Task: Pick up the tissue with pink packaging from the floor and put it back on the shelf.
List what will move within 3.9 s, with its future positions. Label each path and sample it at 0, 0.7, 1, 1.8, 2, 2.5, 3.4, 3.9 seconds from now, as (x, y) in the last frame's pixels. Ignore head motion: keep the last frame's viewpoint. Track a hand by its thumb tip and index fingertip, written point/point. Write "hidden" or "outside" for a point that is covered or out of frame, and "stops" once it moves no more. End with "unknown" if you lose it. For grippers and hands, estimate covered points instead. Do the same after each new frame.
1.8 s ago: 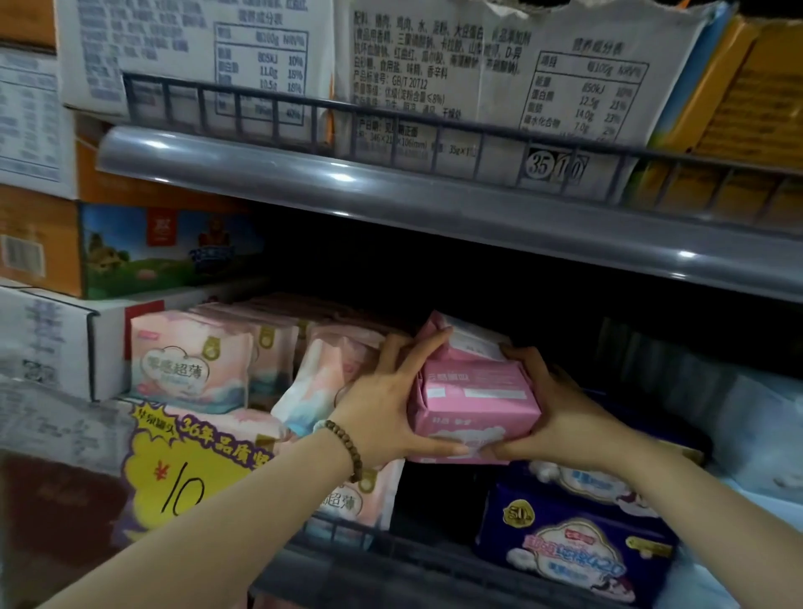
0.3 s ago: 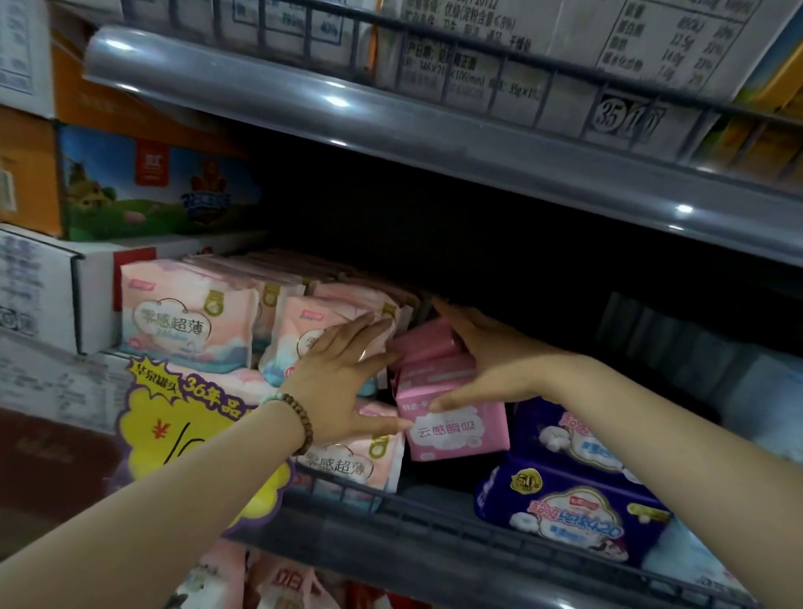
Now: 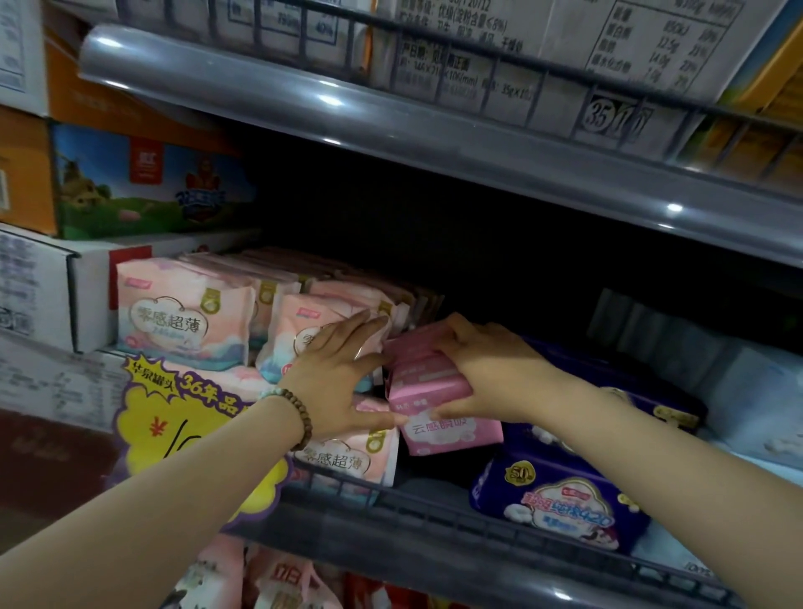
pink tissue pack: (444, 407) (433, 403) (424, 414) (430, 437) stops
pink tissue pack: (418, 343) (424, 343) (418, 358) (430, 370) (429, 370) (443, 347) (441, 354) (442, 341)
left hand: (402, 413)/(386, 362) (404, 431)/(381, 392) (396, 441)/(375, 407) (401, 422)/(402, 392) (402, 421)/(404, 390) (403, 425)/(387, 317) (403, 419)/(395, 343) (403, 423)/(380, 318)
right hand: (426, 412)/(427, 339) (426, 420)/(450, 374) (413, 409)/(429, 356) (425, 376)/(439, 363) (420, 375)/(434, 354) (411, 315)/(419, 269) (445, 346)/(456, 281) (458, 330)/(463, 285)

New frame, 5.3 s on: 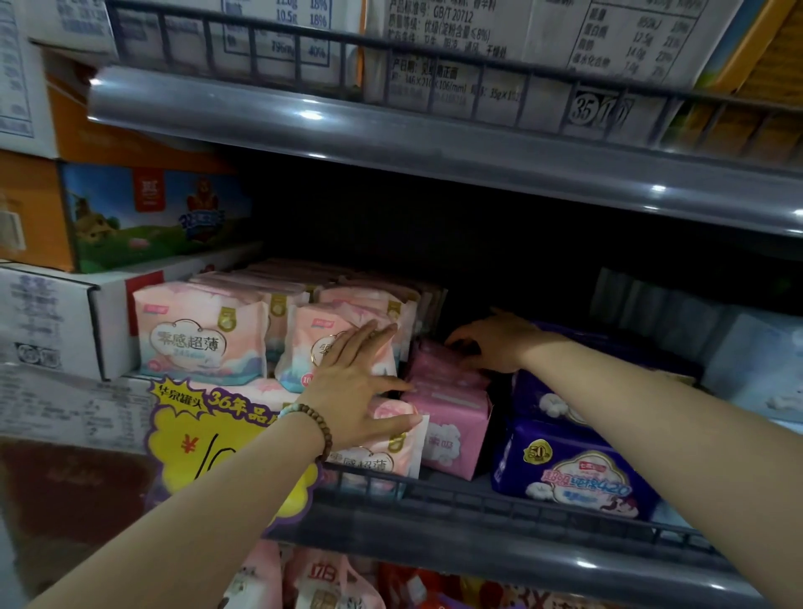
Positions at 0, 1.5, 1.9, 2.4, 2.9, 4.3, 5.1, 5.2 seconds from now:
pink tissue pack: (443, 364) (433, 389) hidden hidden hidden hidden hidden hidden
pink tissue pack: hidden outside outside outside outside (489, 403) (463, 429) (455, 430)
left hand: (418, 413)/(410, 390) outside/(130, 520) outside outside outside (435, 450)/(412, 405) (410, 470)/(392, 426) (409, 454)/(393, 414)
right hand: (451, 359)/(443, 334) (232, 584)/(241, 498) outside outside outside (503, 409)/(504, 351) (469, 430)/(465, 368) (459, 429)/(461, 368)

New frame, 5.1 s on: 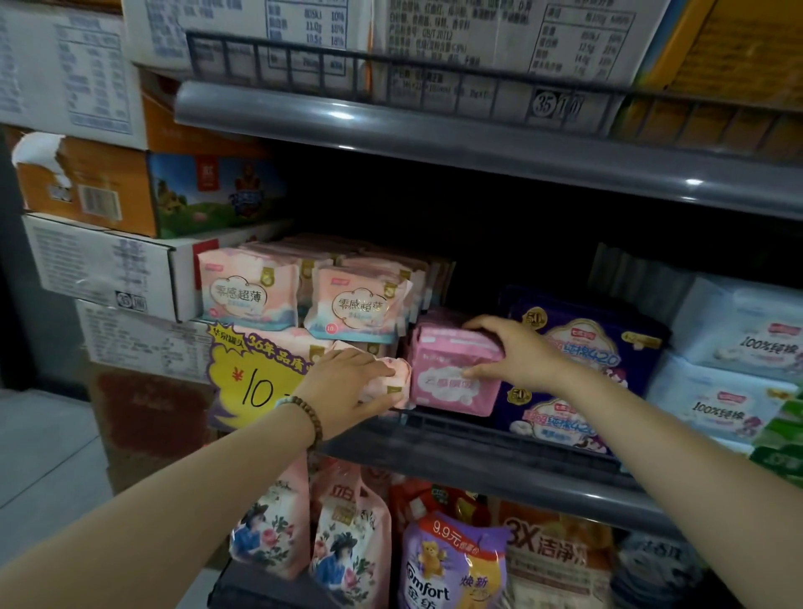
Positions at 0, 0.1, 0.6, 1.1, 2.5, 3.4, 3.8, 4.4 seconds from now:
pink tissue pack: (454, 372) (449, 372) (445, 390) stops
left hand: (406, 393)/(397, 368) (408, 385)/(398, 358) (438, 381)/(415, 342) (436, 378)/(429, 330) (377, 286)/(381, 263) (319, 291)/(289, 240) (363, 275)/(351, 270) (363, 284)/(352, 273)
right hand: (459, 371)/(460, 324) (451, 371)/(457, 325) (448, 388)/(450, 344) (461, 417)/(456, 356) (372, 309)/(396, 273) (352, 293)/(400, 273) (396, 254)/(395, 272) (402, 234)/(406, 253)

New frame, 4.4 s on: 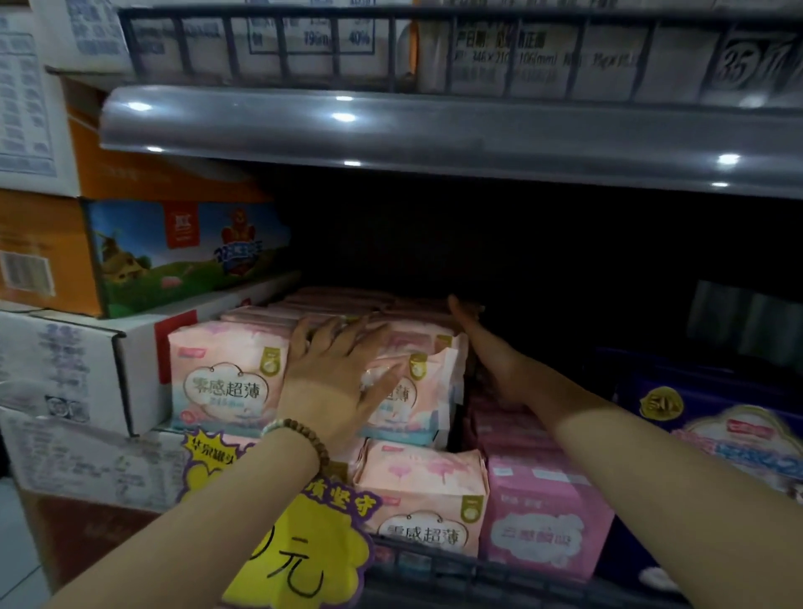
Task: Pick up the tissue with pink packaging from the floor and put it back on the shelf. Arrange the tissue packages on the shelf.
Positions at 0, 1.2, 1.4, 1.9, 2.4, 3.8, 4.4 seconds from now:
pink tissue pack: (543, 520) (543, 520) (543, 520) (543, 520) (543, 520) (543, 520) (555, 535)
pale pink and blue tissue pack: (401, 392) (384, 385) (384, 385) (384, 385) (380, 385) (402, 393) (397, 387)
pale pink and blue tissue pack: (228, 380) (228, 380) (228, 380) (228, 380) (255, 373) (287, 382) (280, 379)
left hand: (397, 360)/(378, 339) (314, 532)/(332, 442) (311, 501)/(324, 417) (302, 418)/(274, 341) (274, 348)/(202, 298) (293, 374)/(211, 288) (539, 548)/(513, 457)
right hand: (447, 286)/(444, 305) (424, 492)/(452, 495) (401, 493)/(433, 439) (365, 439)/(362, 380) (359, 368)/(448, 330) (426, 375)/(465, 338) (578, 565)/(607, 481)

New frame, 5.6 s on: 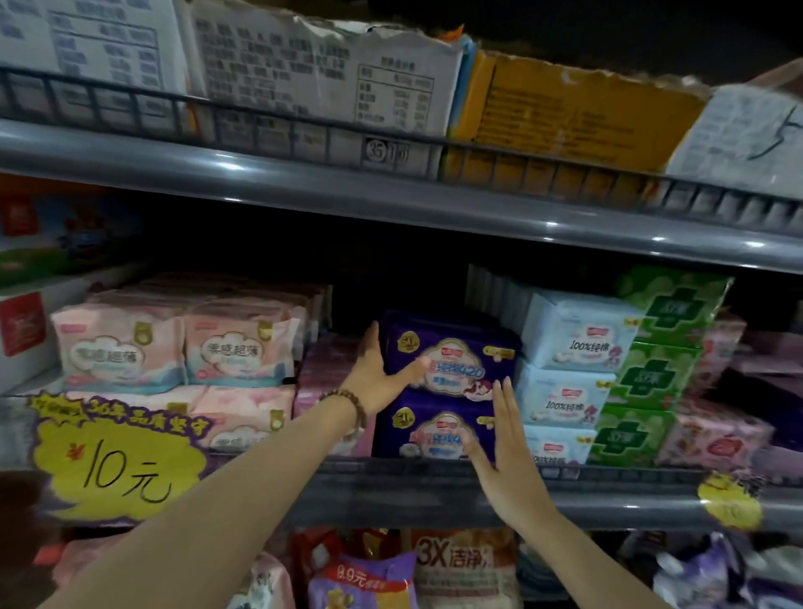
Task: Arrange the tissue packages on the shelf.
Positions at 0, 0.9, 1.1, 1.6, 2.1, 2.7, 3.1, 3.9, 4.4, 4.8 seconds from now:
left hand: (433, 360)/(377, 318) (435, 361)/(384, 309) (437, 351)/(393, 311) (421, 413)/(394, 332) (494, 388)/(450, 294) (543, 443)/(541, 333) (564, 448)/(563, 347) (715, 393)/(722, 316) (637, 363)/(684, 287) (632, 372)/(685, 290)
right hand: (458, 428)/(493, 376) (455, 419)/(484, 368) (451, 412)/(482, 358) (453, 433)/(475, 352) (554, 416)/(599, 355) (558, 411)/(610, 340) (572, 439)/(608, 360) (673, 434)/(737, 369) (641, 424)/(674, 340) (654, 424)/(688, 362)

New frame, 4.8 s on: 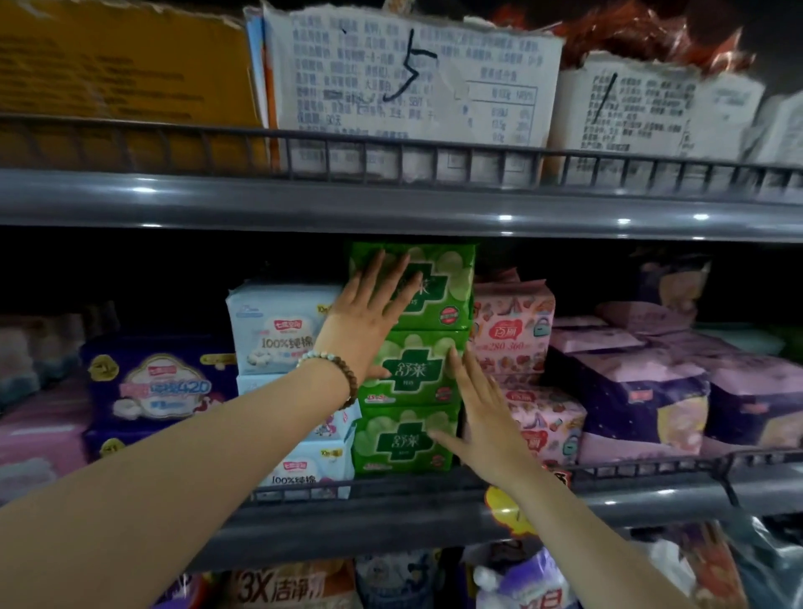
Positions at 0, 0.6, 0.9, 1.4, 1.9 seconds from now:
pink patterned tissue pack: (540, 427) (528, 427) (516, 422) (506, 417) (504, 419)
left hand: (395, 367)/(418, 267) (517, 442)/(524, 394) (512, 432)/(511, 390) (520, 433)/(517, 394) (512, 432)/(511, 390)
right hand: (425, 425)/(456, 348) (550, 453)/(564, 410) (541, 437)/(543, 402) (521, 399)/(524, 370) (512, 389)/(508, 357)

